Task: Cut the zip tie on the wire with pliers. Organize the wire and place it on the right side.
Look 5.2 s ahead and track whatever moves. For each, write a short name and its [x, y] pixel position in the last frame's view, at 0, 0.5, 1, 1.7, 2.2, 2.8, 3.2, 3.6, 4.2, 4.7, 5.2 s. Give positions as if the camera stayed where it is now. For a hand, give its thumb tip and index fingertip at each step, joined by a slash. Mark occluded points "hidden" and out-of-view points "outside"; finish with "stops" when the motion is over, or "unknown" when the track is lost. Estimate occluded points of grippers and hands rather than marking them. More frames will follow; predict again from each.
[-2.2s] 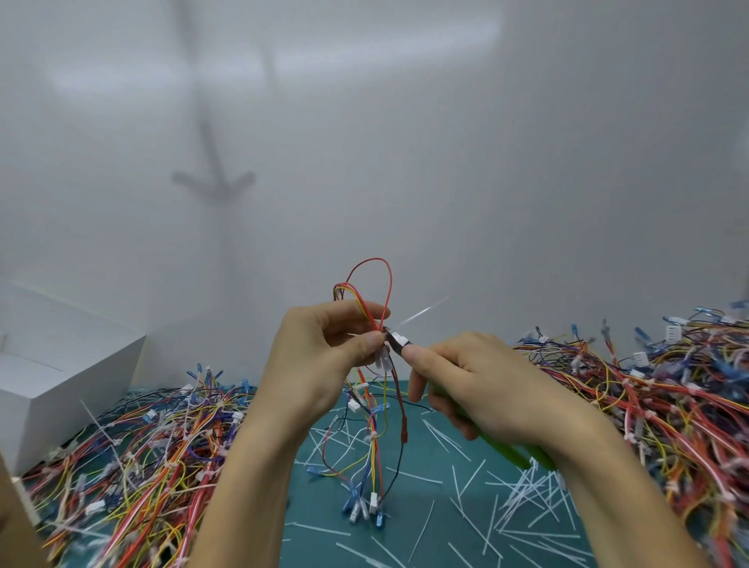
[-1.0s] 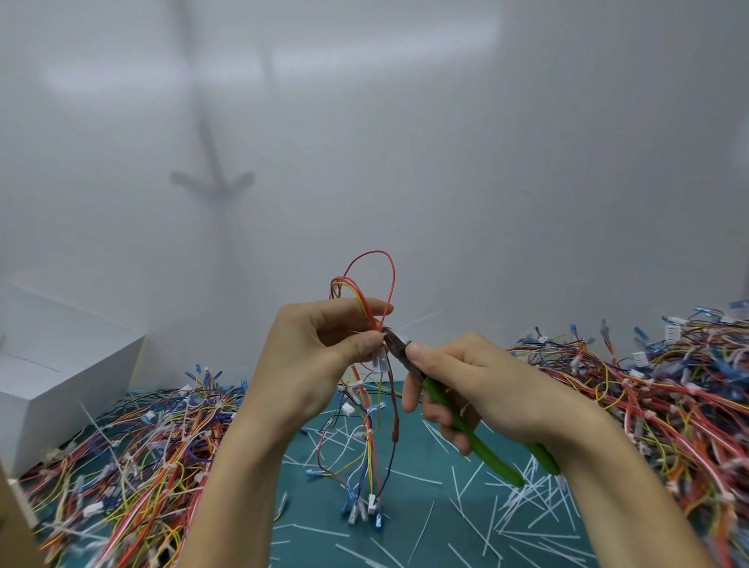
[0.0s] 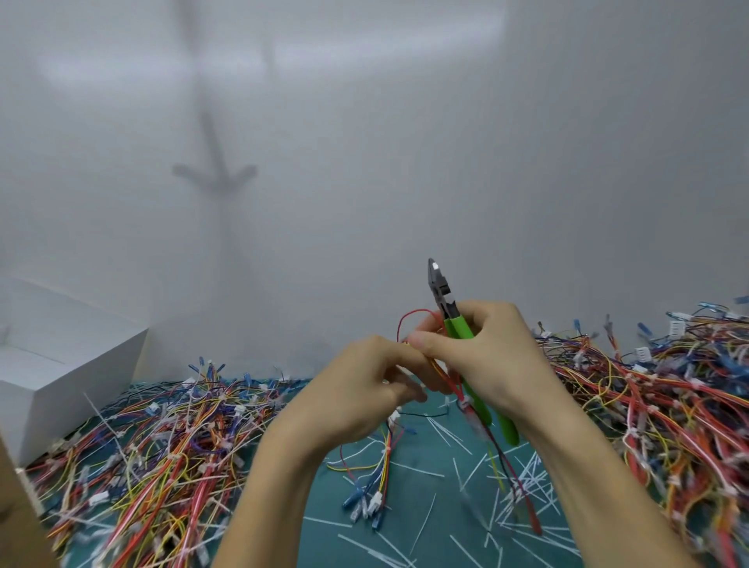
green-handled cutting pliers: [463, 337] [450, 341] [473, 392] [505, 457] [471, 466] stops
multicolored wire harness: [415, 363] [396, 371] [330, 400] [329, 339] [418, 325] [442, 303] [408, 304] [415, 304] [461, 326] [479, 321] [457, 308]
left hand: [407, 387]/[440, 390] [349, 337]/[394, 372] [340, 324]/[361, 319] [350, 288]/[377, 248] [413, 352]/[455, 362] [357, 307]/[369, 277] [386, 288]/[388, 267] [388, 283]/[376, 252] [380, 402]/[376, 410] [314, 440]/[314, 436] [298, 339]/[296, 341]
right hand: [409, 337]/[416, 338] [394, 370]/[404, 358] [423, 330]/[428, 376] [430, 433]/[458, 418] [472, 264]/[417, 312] [452, 298]/[443, 275] [423, 300]/[407, 282] [425, 289]/[424, 277] [486, 275]/[483, 268] [508, 276]/[507, 271] [499, 275]/[490, 274]

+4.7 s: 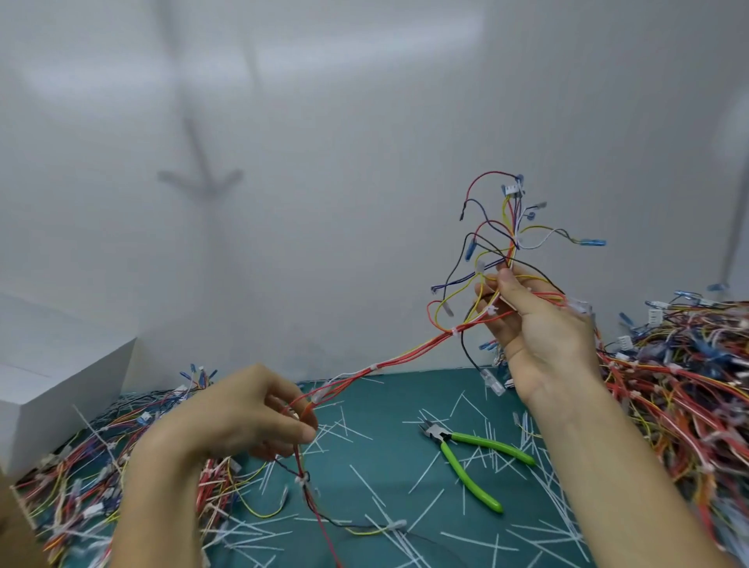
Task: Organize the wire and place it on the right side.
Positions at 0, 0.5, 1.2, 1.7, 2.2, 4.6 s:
multicolored wire harness: [468, 316] [446, 305] [463, 314] [387, 334] [351, 312] [352, 305]
left hand: [311, 440]/[311, 436] [292, 340]/[289, 342] [341, 414]/[330, 362] [382, 302]/[381, 286] [318, 273]/[304, 270] [298, 316]/[300, 304]
right hand: [494, 272]/[493, 267] [485, 271]/[476, 270] [484, 265]/[483, 259] [392, 316]/[383, 310] [364, 352]/[372, 331] [471, 295]/[472, 300]

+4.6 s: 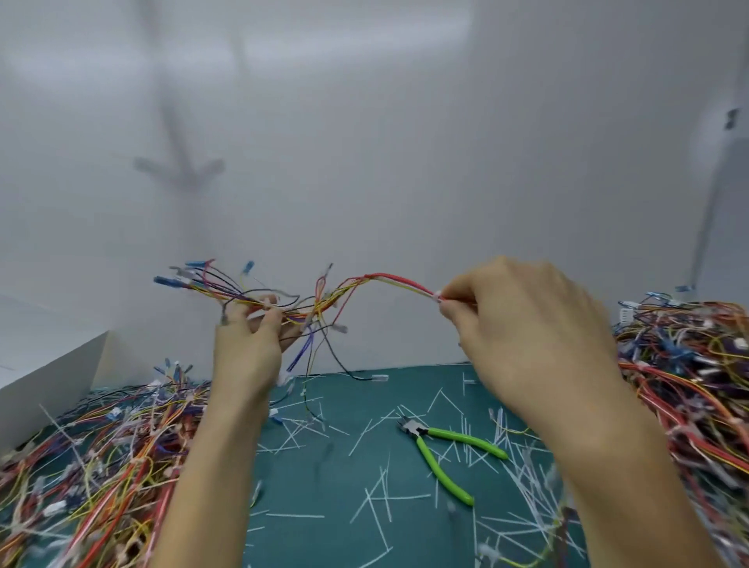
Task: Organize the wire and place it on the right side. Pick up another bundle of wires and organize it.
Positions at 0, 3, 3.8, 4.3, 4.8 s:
multicolored wire harness: hidden hidden [172, 453] [183, 393] [176, 340]
left hand: [274, 309]/[277, 297] [331, 369]/[340, 372] [180, 432]/[162, 427] [178, 344]/[188, 344] [153, 277]/[151, 280]
right hand: [445, 290]/[446, 295] [386, 320]/[373, 313] [376, 319]/[365, 324] [360, 330]/[357, 340] [354, 336]/[353, 347]

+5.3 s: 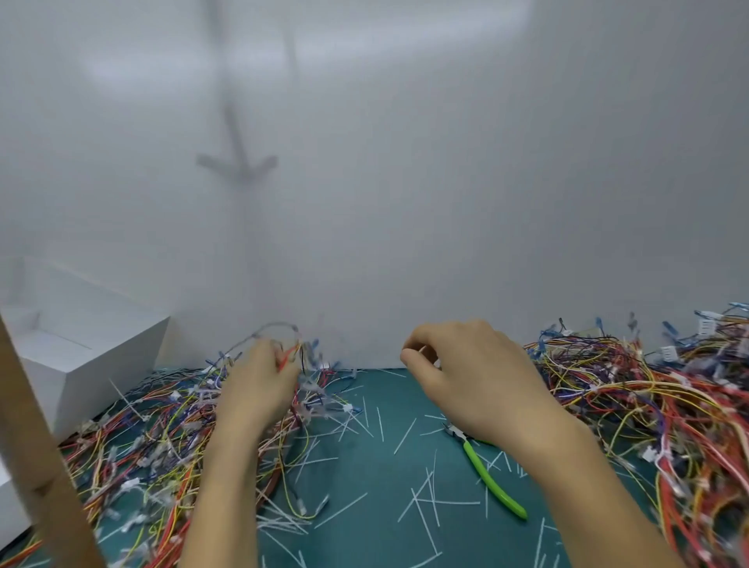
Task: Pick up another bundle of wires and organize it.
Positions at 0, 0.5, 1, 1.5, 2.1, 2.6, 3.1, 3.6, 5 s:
multicolored wire harness: [287, 381] [393, 337] [421, 355] [470, 329] [461, 351] [531, 339] [586, 347] [569, 352] [467, 395]
tangled red and yellow wire harness: hidden hidden [310, 459] [342, 451] [313, 392] [326, 457] [305, 468] [294, 425] hidden
left hand: [289, 362]/[282, 371] [394, 335]/[403, 325] [331, 343]/[346, 321] [364, 414]/[377, 407] [300, 330]/[308, 330] [358, 401]/[337, 419] [324, 425]/[345, 406] [369, 420]/[360, 383] [470, 417]/[466, 396]
right hand: [406, 344]/[404, 358] [405, 293]/[379, 333] [447, 310]/[428, 332] [511, 270]/[490, 286] [477, 297]/[454, 316] [570, 255]/[541, 281] [645, 249]/[608, 272] [606, 252]/[587, 289] [456, 337]/[453, 305]

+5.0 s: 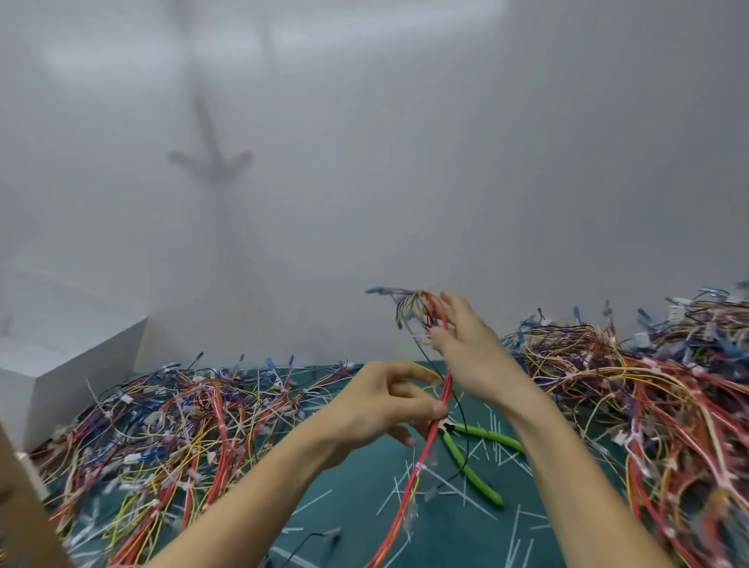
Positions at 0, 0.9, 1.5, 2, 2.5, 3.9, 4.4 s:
multicolored wire harness: [442, 386] [380, 347] [428, 338] [433, 354] [386, 376] [458, 339] [470, 351]
tangled red and yellow wire harness: hidden hidden [315, 511] [320, 527] [314, 514] [253, 469] [253, 469]
left hand: [444, 407]/[442, 388] [373, 292]/[377, 294] [353, 413]/[319, 469] [342, 447]/[329, 462] [335, 411]/[325, 426] [393, 369]/[396, 361] [359, 398]/[367, 384]
right hand: [432, 330]/[429, 298] [378, 350]/[369, 365] [456, 312]/[436, 330] [462, 315]/[446, 329] [367, 378]/[383, 374] [459, 317]/[436, 316] [483, 331]/[458, 342]

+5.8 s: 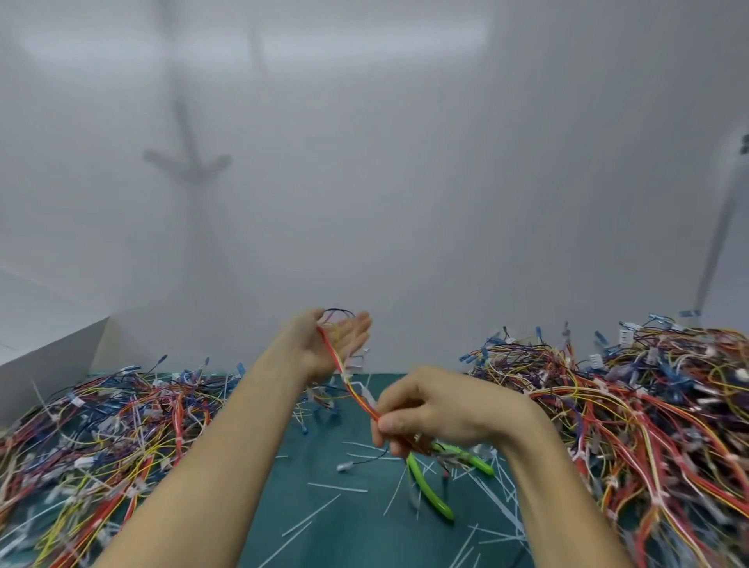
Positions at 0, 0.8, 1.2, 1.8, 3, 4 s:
multicolored wire harness: [357, 392] [439, 353] [441, 344] [391, 330] [418, 315] [421, 305]
left hand: [329, 308]/[366, 319] [433, 388]/[434, 389] [405, 285]/[405, 288] [364, 280]/[367, 281] [366, 315]/[384, 302] [400, 353]/[402, 317]
right hand: [378, 421]/[377, 442] [438, 297]/[421, 307] [438, 269]/[399, 268] [384, 301]/[374, 293] [420, 288]/[406, 275] [428, 273]/[416, 258]

